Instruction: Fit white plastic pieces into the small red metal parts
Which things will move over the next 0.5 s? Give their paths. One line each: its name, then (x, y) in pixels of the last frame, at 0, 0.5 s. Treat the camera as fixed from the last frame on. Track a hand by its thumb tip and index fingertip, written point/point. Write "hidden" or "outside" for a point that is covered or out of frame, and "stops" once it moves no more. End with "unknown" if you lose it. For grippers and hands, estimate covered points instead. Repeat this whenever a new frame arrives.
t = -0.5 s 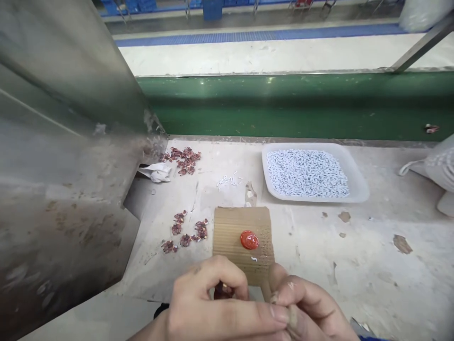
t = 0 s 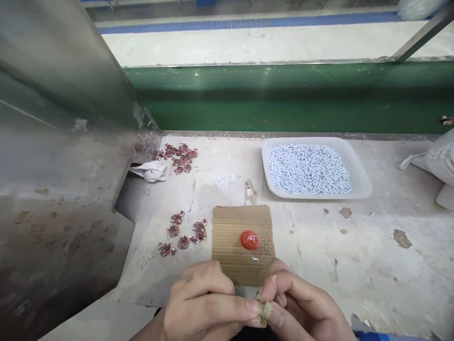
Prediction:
left hand: (256, 317)/(257, 313) (227, 285)/(243, 279)

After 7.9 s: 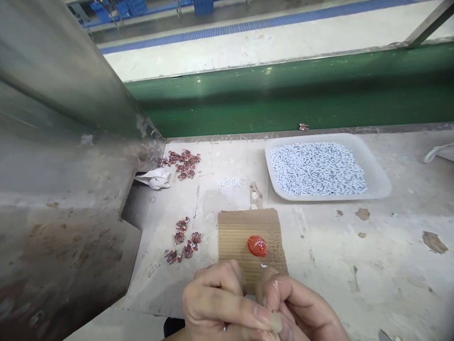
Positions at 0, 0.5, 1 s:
small red metal parts, handful: hidden (220, 299) (213, 278)
small white plastic piece: hidden (257, 297) (266, 275)
left hand: outside/(289, 330) (267, 316)/(267, 294) (230, 290)/(237, 254)

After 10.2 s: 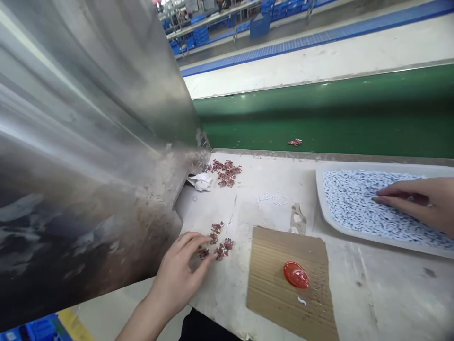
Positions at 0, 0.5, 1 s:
small cluster of red metal parts: (204, 253) (204, 263) hidden
left hand: (211, 254)/(216, 244) (198, 265)/(207, 265) (205, 280)/(211, 287)

